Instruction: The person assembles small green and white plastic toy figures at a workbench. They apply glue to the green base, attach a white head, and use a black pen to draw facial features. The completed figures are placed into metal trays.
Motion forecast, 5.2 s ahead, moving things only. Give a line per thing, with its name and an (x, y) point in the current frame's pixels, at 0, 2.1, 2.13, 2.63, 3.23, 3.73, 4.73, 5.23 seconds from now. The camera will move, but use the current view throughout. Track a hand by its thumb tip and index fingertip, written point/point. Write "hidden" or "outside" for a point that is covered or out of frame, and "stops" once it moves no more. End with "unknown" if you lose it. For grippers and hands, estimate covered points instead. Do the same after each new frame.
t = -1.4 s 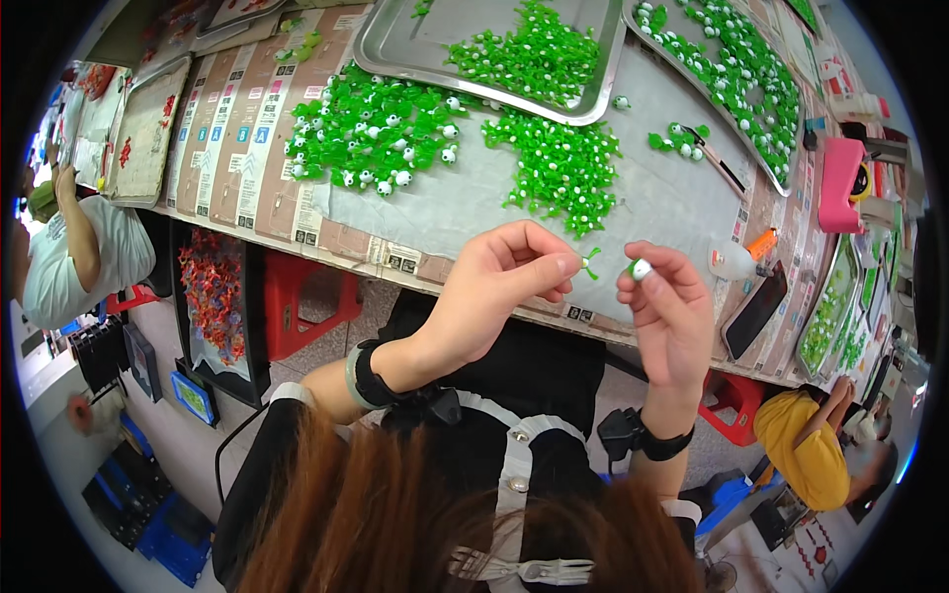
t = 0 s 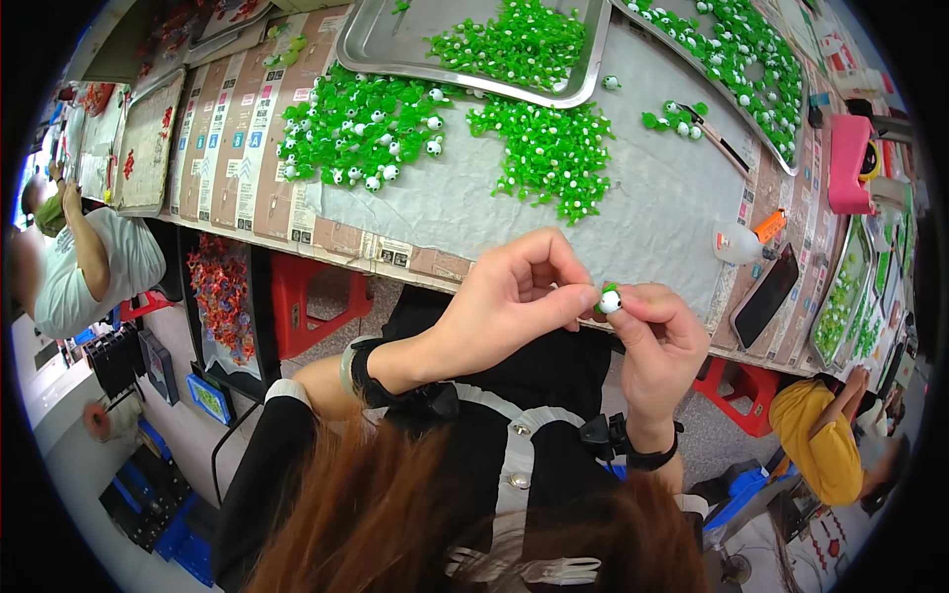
green toy base: (596, 301) (592, 284) (592, 284) (608, 281) (595, 271) (608, 284) (602, 294) (575, 250)
white and green toy head: (609, 299) (599, 272) (599, 272) (614, 269) (609, 265) (616, 270) (601, 276) (574, 234)
left hand: (587, 296)/(587, 287) (580, 275)/(588, 270) (581, 276)/(588, 270) (588, 275)/(599, 264) (589, 280)/(595, 252) (591, 297)/(601, 257) (587, 279)/(596, 262) (568, 241)/(579, 215)
right hand: (613, 312)/(622, 304) (615, 269)/(609, 270) (616, 270)/(611, 270) (633, 268)/(616, 253) (628, 276)/(616, 252) (619, 285)/(618, 255) (623, 283)/(612, 269) (726, 244)/(749, 243)

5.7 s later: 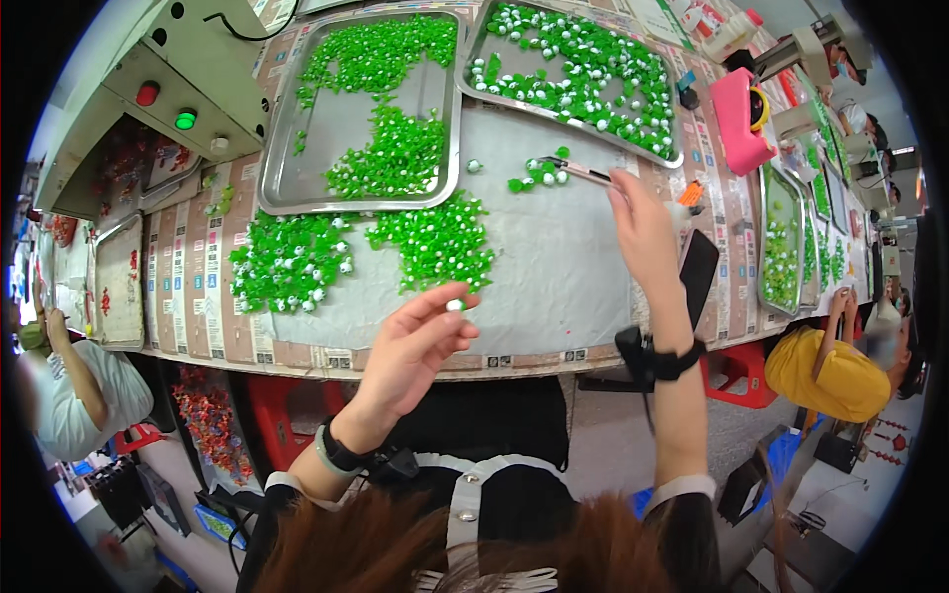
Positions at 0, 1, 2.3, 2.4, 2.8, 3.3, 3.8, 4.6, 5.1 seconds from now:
white and green toy head: (455, 305) (464, 316) (469, 322) (469, 322) (469, 319) stops
pink pen-like tool with black tip: (587, 173) (513, 334) stops
left hand: (451, 319)/(459, 283) (476, 342)/(474, 299) (483, 344)/(470, 309) (482, 343)/(470, 308) (484, 342)/(471, 306) (483, 335)/(471, 303) stops
right hand: (622, 194)/(624, 171) (507, 346)/(500, 317) (506, 344)/(499, 327) stops

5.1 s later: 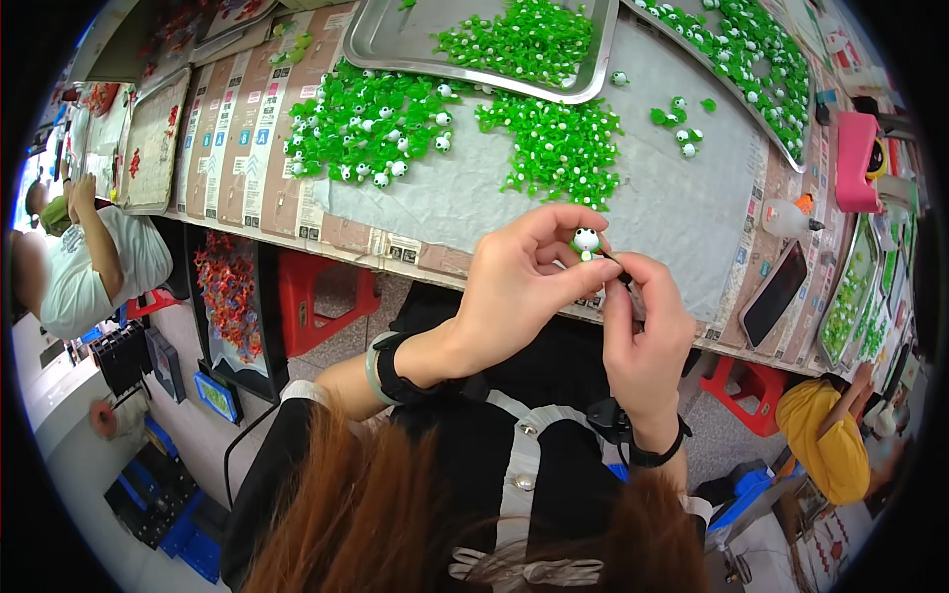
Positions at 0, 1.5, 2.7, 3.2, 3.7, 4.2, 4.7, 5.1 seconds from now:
right hand: (619, 281)/(619, 262) (628, 285)/(631, 267) (621, 283)/(627, 265) (624, 281)/(629, 265) (622, 283)/(628, 266) (634, 286)/(643, 262) (635, 288)/(638, 260) (630, 285)/(633, 265)

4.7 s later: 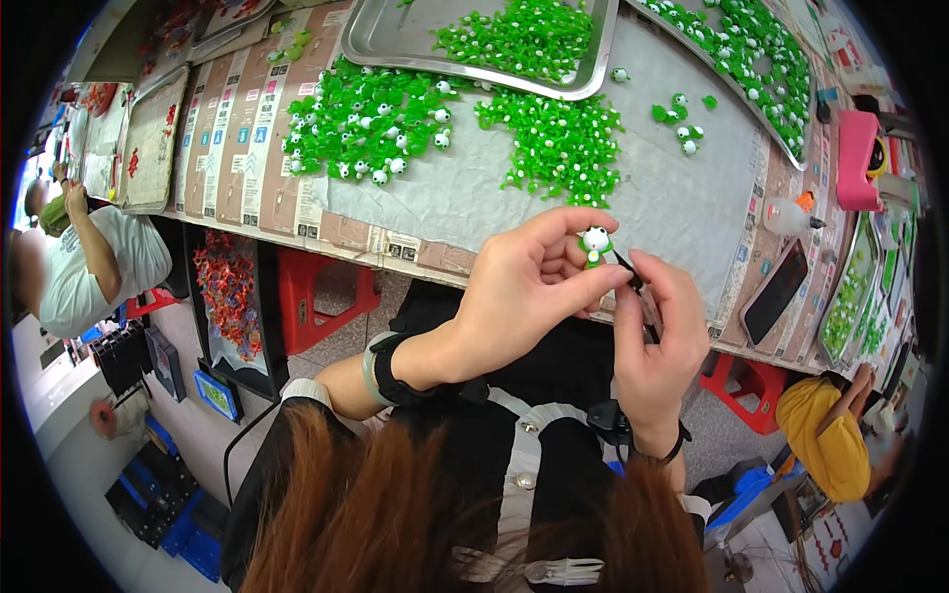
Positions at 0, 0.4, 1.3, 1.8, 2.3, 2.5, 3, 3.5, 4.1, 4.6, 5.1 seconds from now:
green toy base: (593, 256) (593, 257) (590, 250) (596, 251) (592, 248) (592, 253) (592, 248) (594, 251) (593, 248) (580, 234) (564, 239)
white and green toy head: (596, 239) (594, 239) (589, 232) (597, 234) (592, 230) (594, 235) (592, 232) (594, 233) (593, 230) (586, 218) (572, 224)
pink pen-like tool with black tip: (644, 296) (644, 299) (636, 287) (643, 293) (639, 286) (641, 294) (638, 287) (641, 292) (639, 288) (695, 252) (731, 201)
left hand: (611, 279)/(611, 226) (605, 275)/(604, 226) (603, 266)/(598, 218) (611, 267)/(608, 221) (613, 264)/(608, 221) (612, 267)/(607, 225) (611, 265)/(605, 221) (609, 266)/(603, 222) (609, 264)/(605, 219) (600, 250)/(606, 211) (565, 211)/(592, 221)
right hand: (636, 286)/(639, 259) (631, 283)/(634, 263) (626, 275)/(629, 251) (631, 276)/(636, 254) (626, 273)/(631, 250) (628, 276)/(631, 255) (629, 274)/(631, 254) (628, 273)/(630, 253) (628, 271)/(630, 252) (681, 245)/(689, 222) (717, 188)/(736, 161)

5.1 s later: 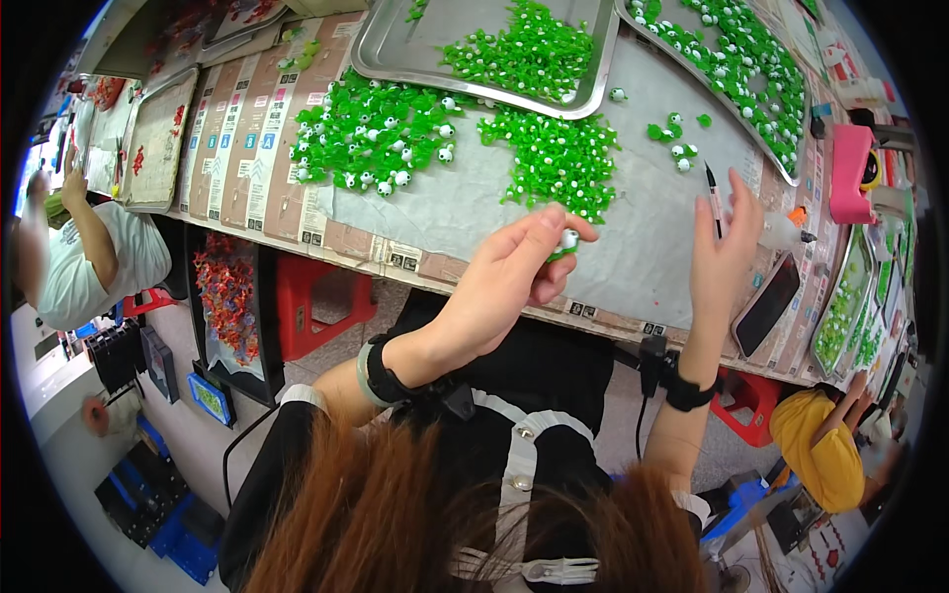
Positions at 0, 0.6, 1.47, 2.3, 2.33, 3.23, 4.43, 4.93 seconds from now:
green toy base: (560, 252) (598, 285) (594, 277) (608, 277) (608, 276) hidden hidden hidden
white and green toy head: (568, 239) (606, 269) (608, 264) (614, 265) (612, 265) (612, 270) hidden hidden
translucent glue bottle: (781, 233) (781, 233) (781, 233) (781, 233) (781, 233) (781, 233) (692, 286) (691, 327)
left hand: (562, 226)/(587, 235) (590, 267)/(607, 249) (590, 252)/(612, 248) (593, 276)/(605, 250) (594, 277)/(605, 248) (601, 290)/(603, 252) (541, 227)/(561, 213) (548, 237)/(569, 237)
right hand: (709, 205)/(728, 178) (631, 263)/(606, 269) (623, 281)/(620, 262) (624, 283)/(629, 256) (624, 281)/(628, 254) (623, 279)/(619, 254) (682, 308)/(694, 261) (673, 360)/(734, 319)

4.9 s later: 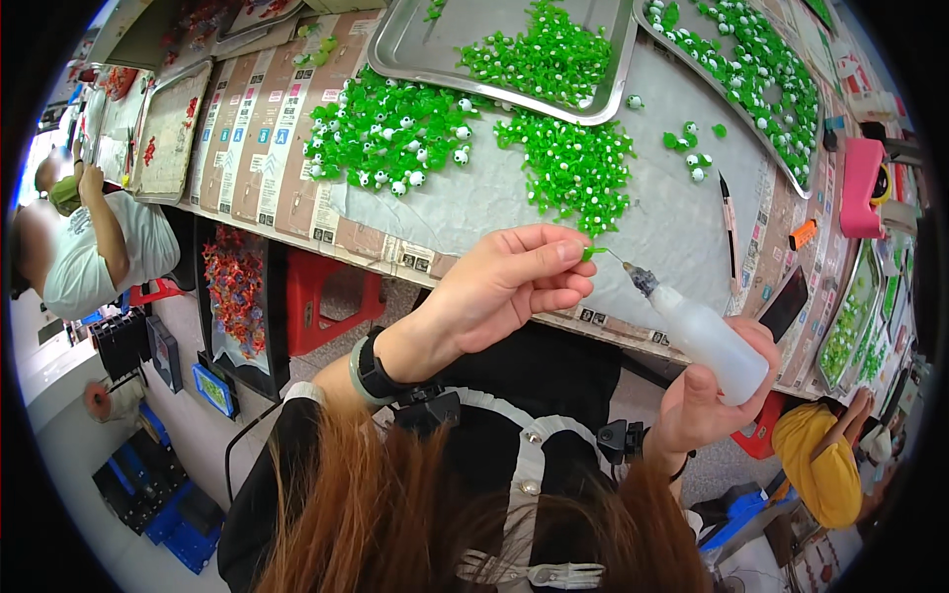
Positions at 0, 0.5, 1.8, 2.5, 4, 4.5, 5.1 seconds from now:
translucent glue bottle: (703, 338) (694, 336) (699, 344) (692, 339) (777, 221) stops
green toy base: (590, 252) (588, 256) (591, 263) (594, 266) (585, 251) (588, 251) (613, 280)
white and green toy head: (698, 173) (698, 173) (698, 173) (698, 173) (698, 173) (695, 205) (650, 290)
left hand: (562, 243)/(583, 244) (562, 247)/(580, 248) (571, 266)/(576, 247) (574, 266)/(581, 250) (569, 245)/(579, 239) (571, 247)/(581, 238) (590, 278)/(603, 265)
right hand: (683, 370)/(745, 331) (677, 361)/(736, 325) (689, 368)/(732, 334) (689, 366)/(731, 333) (729, 201)/(731, 180) (700, 218)/(695, 197) (658, 303)/(658, 271)

